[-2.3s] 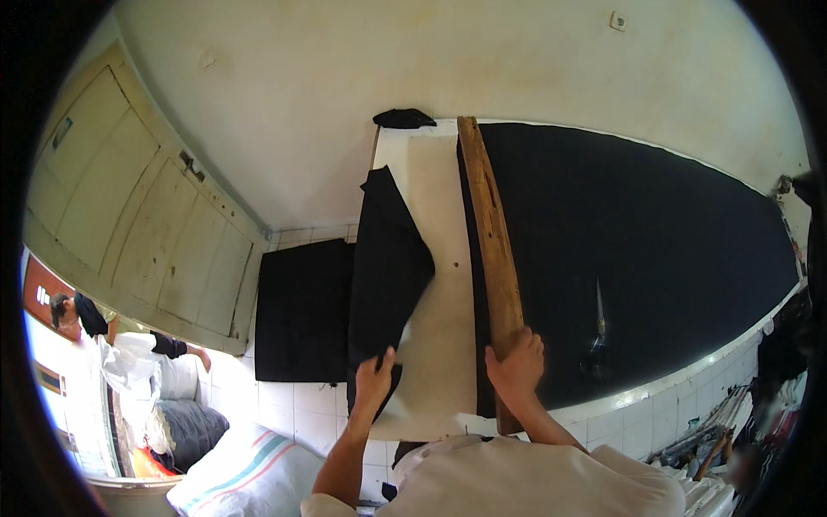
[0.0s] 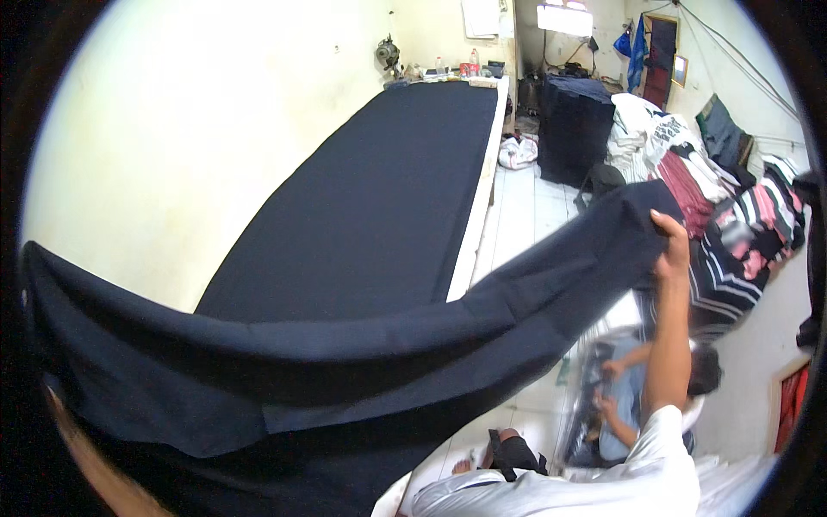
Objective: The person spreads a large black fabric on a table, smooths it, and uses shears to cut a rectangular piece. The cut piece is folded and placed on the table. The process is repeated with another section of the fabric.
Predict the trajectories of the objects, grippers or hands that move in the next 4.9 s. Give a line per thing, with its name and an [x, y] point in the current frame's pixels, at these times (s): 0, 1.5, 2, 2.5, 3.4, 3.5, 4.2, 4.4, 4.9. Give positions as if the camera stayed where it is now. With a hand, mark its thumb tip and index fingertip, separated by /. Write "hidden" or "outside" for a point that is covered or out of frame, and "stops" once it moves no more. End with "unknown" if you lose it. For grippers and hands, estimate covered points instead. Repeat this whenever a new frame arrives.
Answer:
large black fabric sheet: [336, 381] [437, 48] [436, 91] [433, 103] [427, 110] [422, 110] [415, 112] [417, 112] [437, 83]
tan brick weight: hidden [484, 71] [484, 71] [484, 71] [483, 93] [478, 85] [481, 87] stops
dark blue wrapped brick weight: hidden hidden hidden [403, 76] [403, 76] [403, 76] [398, 84] [413, 89] [427, 83]
right hand: [655, 219]/[648, 214] [473, 17]/[470, 16] [480, 76]/[480, 76] [471, 78]/[469, 80] [484, 97]/[480, 89] [468, 89]/[465, 83] [401, 86]/[398, 84] [416, 93]/[414, 88] [478, 82]/[472, 84]

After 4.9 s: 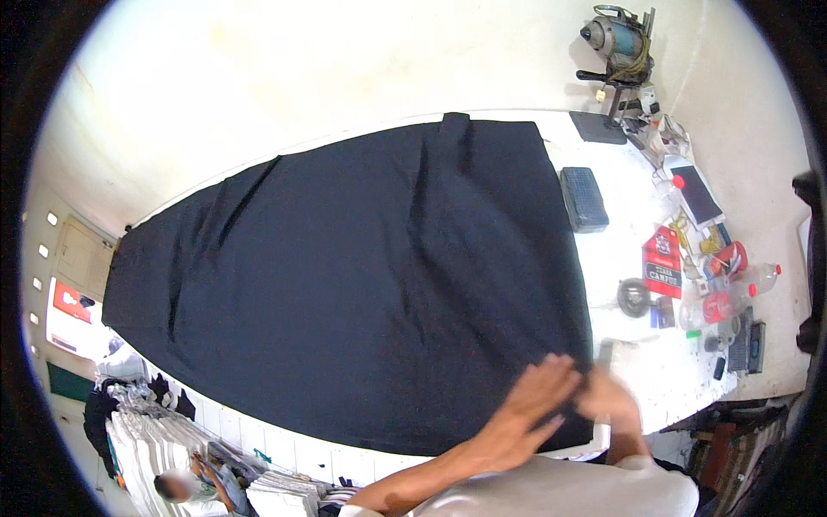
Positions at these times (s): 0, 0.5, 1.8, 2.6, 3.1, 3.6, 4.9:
large black fabric sheet: [362, 284] [356, 279] [381, 243] [391, 280] [387, 280] [373, 286] [327, 290]
left hand: [545, 414]/[554, 375] [381, 419]/[402, 428] [101, 324]/[110, 312] [219, 372]/[227, 370] [223, 374]/[229, 375] [226, 380]/[230, 385] [206, 377]/[210, 386]
right hand: [560, 387]/[554, 366] [547, 391]/[545, 382] [746, 290]/[737, 267] [562, 421]/[564, 421] [579, 413]/[579, 412] [592, 411]/[587, 410] [571, 380]/[590, 361]

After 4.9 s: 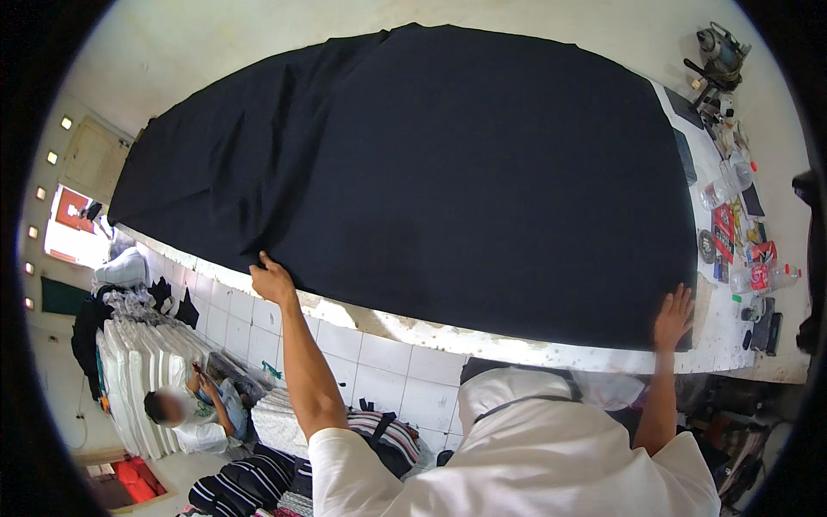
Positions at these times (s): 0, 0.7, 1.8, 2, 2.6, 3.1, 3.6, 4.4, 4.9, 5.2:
large black fabric sheet: [407, 181] [427, 173] [477, 168] stops
tan brick weight: [701, 310] [701, 310] [692, 305] [702, 304] [674, 286] stops
dark blue wrapped brick weight: [685, 158] [685, 158] [685, 158] [685, 158] [685, 158] [685, 158] [685, 158] [680, 141] [652, 81] [649, 85]
left hand: [261, 250]/[262, 265] [263, 256]/[256, 267] [564, 269]/[556, 236] [595, 207]/[586, 178] [608, 140]/[601, 122] [538, 55]/[525, 43] [533, 55]/[518, 44] [686, 203]/[682, 186] [592, 187]/[590, 168] [446, 284]/[418, 266]
right hand: [670, 296]/[681, 285] [666, 303]/[677, 288] [676, 320]/[704, 306] [694, 324]/[711, 302] [676, 151]/[681, 144] [573, 62]/[570, 49] [635, 81]/[636, 77] [673, 140]/[679, 132] [637, 86]/[645, 80] [664, 154]/[670, 148]

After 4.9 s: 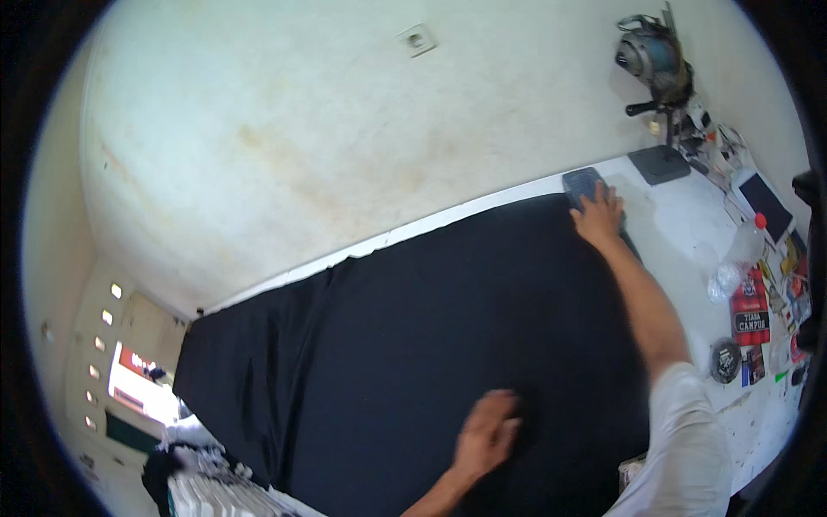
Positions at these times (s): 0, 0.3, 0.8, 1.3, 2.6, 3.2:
large black fabric sheet: [413, 368] [413, 368] [413, 368] [413, 368] [176, 368] [194, 374]
left hand: [511, 424]/[507, 404] [398, 511]/[378, 498] outside [255, 494]/[259, 490] [166, 372]/[168, 368] [200, 339]/[202, 336]
right hand: [577, 216]/[586, 196] [635, 292]/[645, 271] [306, 493]/[305, 487] [240, 458]/[242, 452] [174, 370]/[176, 370] [182, 414]/[187, 417]

